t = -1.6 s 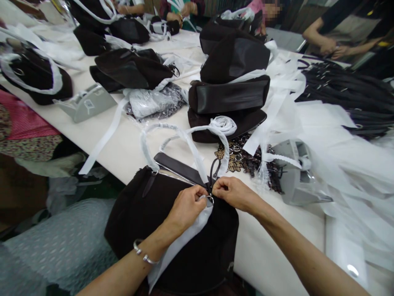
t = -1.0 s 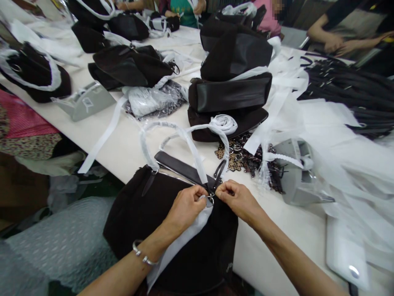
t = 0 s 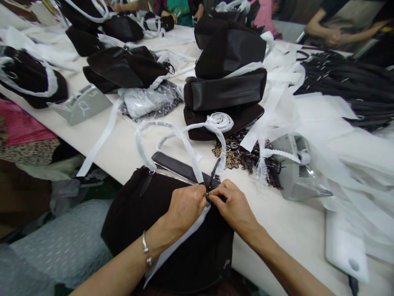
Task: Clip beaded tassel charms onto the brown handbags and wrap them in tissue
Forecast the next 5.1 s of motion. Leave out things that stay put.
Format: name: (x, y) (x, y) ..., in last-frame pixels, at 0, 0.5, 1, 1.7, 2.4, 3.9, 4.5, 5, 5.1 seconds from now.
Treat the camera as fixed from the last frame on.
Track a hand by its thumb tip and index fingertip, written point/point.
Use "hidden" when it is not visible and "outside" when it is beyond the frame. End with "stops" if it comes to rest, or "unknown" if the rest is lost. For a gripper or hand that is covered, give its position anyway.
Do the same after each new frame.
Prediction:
white tissue sleeve: (177, 241) (177, 241) (176, 243) (171, 244) (167, 243) (177, 252) (194, 225) (172, 254) (169, 257)
beaded tassel charm with metal ring: (207, 197) (207, 198) (207, 201) (202, 202) (204, 205) (208, 203) hidden hidden hidden
left hand: (202, 196)/(202, 198) (201, 195)/(201, 197) (202, 192)/(204, 195) (205, 206)/(201, 213) (198, 209)/(205, 205) (199, 208)/(205, 206) (211, 261)/(210, 268) (210, 219)/(211, 213) (208, 226)/(209, 214)
right hand: (211, 195)/(209, 198) (211, 194)/(210, 198) (209, 193)/(204, 193) (206, 201)/(205, 205) (206, 216)/(207, 220) (205, 211)/(211, 212) (210, 219)/(214, 219) (219, 223)/(218, 221) (218, 225)/(218, 222)

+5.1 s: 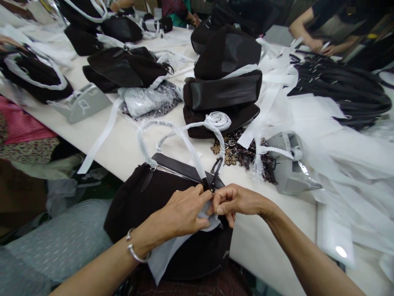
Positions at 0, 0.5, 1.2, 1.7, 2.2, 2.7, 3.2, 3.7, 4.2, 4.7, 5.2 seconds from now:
white tissue sleeve: (172, 244) (176, 240) (177, 246) (173, 229) (170, 226) (170, 227) (171, 228) (173, 230) (176, 238) (175, 242) (175, 242)
beaded tassel charm with metal ring: hidden (199, 207) (204, 204) (201, 200) (198, 199) (197, 200) (198, 201) (200, 200) (202, 210) stops
left hand: (208, 217)/(209, 206) (187, 196)/(199, 189) (209, 210)/(206, 198) (195, 206)/(202, 202) (195, 202)/(202, 200) (199, 197)/(203, 201) (202, 195)/(201, 200) (200, 196)/(203, 201) (201, 204)/(205, 204) (202, 201)/(205, 208) (200, 200)/(203, 202)
right hand: (218, 214)/(217, 213) (209, 212)/(209, 216) (213, 197)/(213, 201) (209, 205)/(206, 199) (209, 206)/(207, 205) (210, 204)/(206, 204) (213, 207)/(209, 206) (213, 207)/(209, 205) (216, 207)/(212, 203) (212, 205)/(207, 206) (212, 203)/(210, 207)

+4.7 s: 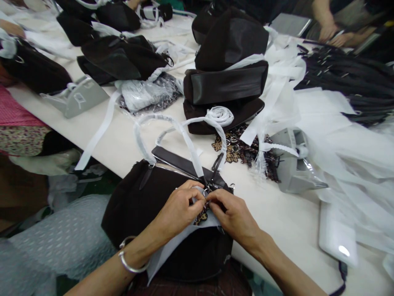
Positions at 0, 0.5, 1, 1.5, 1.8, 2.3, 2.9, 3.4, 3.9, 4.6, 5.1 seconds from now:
white tissue sleeve: (174, 242) (173, 242) (174, 240) (173, 243) (174, 239) (176, 237) (171, 245) (165, 251) (167, 251) (170, 253) (170, 244)
beaded tassel charm with metal ring: (202, 213) (201, 210) (201, 212) (203, 211) (203, 206) (206, 209) (201, 208) (200, 211) (200, 212) (205, 198) (202, 204)
left hand: (202, 200)/(205, 207) (200, 198)/(203, 200) (199, 202)/(209, 198) (201, 193)/(204, 196) (197, 200)/(205, 195) (204, 197)/(204, 199) (201, 197)/(205, 201) (199, 199)/(201, 204) (201, 197)/(202, 203) (203, 182)/(206, 183) (213, 182)/(211, 188)
right hand: (212, 204)/(206, 204) (212, 202)/(210, 205) (212, 202)/(210, 205) (208, 198)/(209, 200) (213, 203)/(211, 208) (212, 202)/(211, 208) (209, 198)/(208, 204) (210, 201)/(211, 209) (208, 199)/(208, 206) (215, 182)/(211, 174) (209, 188)/(209, 161)

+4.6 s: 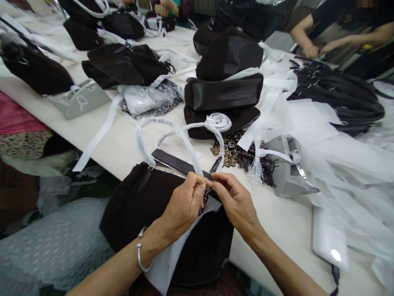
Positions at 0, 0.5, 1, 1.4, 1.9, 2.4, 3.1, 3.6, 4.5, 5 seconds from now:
white tissue sleeve: (171, 252) (171, 244) (173, 244) (172, 243) (172, 242) (172, 242) (171, 242) (170, 249) (168, 237) (169, 233)
beaded tassel charm with metal ring: (204, 200) (202, 206) (202, 204) (201, 204) (207, 193) (208, 194) (200, 198) (204, 198) (189, 197) (186, 195)
left hand: (203, 184)/(206, 186) (213, 185)/(210, 191) (211, 183)/(208, 190) (211, 180)/(208, 188) (209, 186)/(208, 183) (207, 187)/(207, 181) (195, 185)/(196, 172) (198, 203)/(194, 198) (185, 193)/(190, 197) (186, 203)/(190, 191)
right hand: (214, 184)/(211, 177) (209, 190)/(209, 164) (211, 180)/(210, 181) (211, 181)/(210, 182) (212, 184)/(212, 184) (211, 186)/(210, 187) (221, 179)/(221, 176) (211, 211)/(205, 207) (194, 198)/(192, 200) (195, 195)/(186, 173)

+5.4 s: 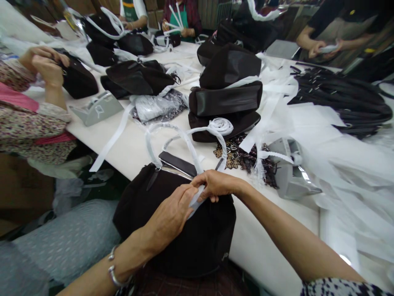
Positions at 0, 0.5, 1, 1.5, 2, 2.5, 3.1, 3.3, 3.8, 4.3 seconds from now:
white tissue sleeve: (193, 203) (170, 202) (179, 195) (177, 202) (167, 204) (168, 200) (169, 199) (169, 197) stops
left hand: (189, 207)/(200, 192) (193, 202)/(190, 192) (190, 198)/(191, 185) (189, 184)/(193, 187) (189, 202)/(191, 201) (194, 207)/(198, 208) (200, 200)/(199, 202) (200, 202)/(200, 205) (199, 203)/(199, 206) (199, 200)/(199, 202)
right hand: (198, 202)/(191, 194) (197, 196)/(198, 189) (198, 200)/(197, 186) (200, 199)/(194, 181) (199, 205)/(194, 193) (199, 198)/(195, 192) (203, 191)/(199, 191) (204, 194)/(200, 192) (202, 194)/(199, 194) (202, 191)/(199, 192)

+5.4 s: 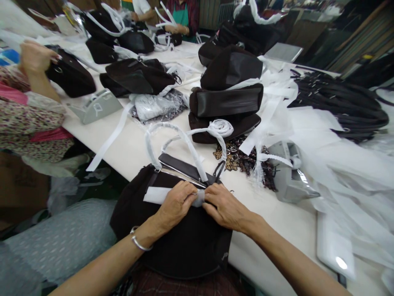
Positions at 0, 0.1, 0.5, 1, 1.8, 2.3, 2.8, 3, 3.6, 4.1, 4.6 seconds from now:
white tissue sleeve: (170, 196) (170, 196) (177, 202) (170, 213) (172, 240) (172, 236) (170, 245) (171, 240) (181, 210) (175, 209) (176, 206)
left hand: (196, 194)/(197, 198) (197, 196)/(198, 199) (198, 185)/(194, 188) (199, 194)/(195, 197) (199, 208)/(199, 204) (201, 202)/(200, 207) (203, 214)/(208, 215) (195, 214)/(198, 206) (178, 199)/(176, 189) (204, 200)/(201, 202) (202, 201)/(204, 196)
right hand: (202, 206)/(204, 206) (197, 212)/(203, 201) (199, 203)/(203, 204) (207, 204)/(200, 205) (208, 211)/(202, 210) (209, 215)/(202, 212) (203, 212)/(203, 201) (202, 207)/(202, 203) (204, 200)/(205, 201) (206, 199)/(204, 201) (210, 198)/(209, 196)

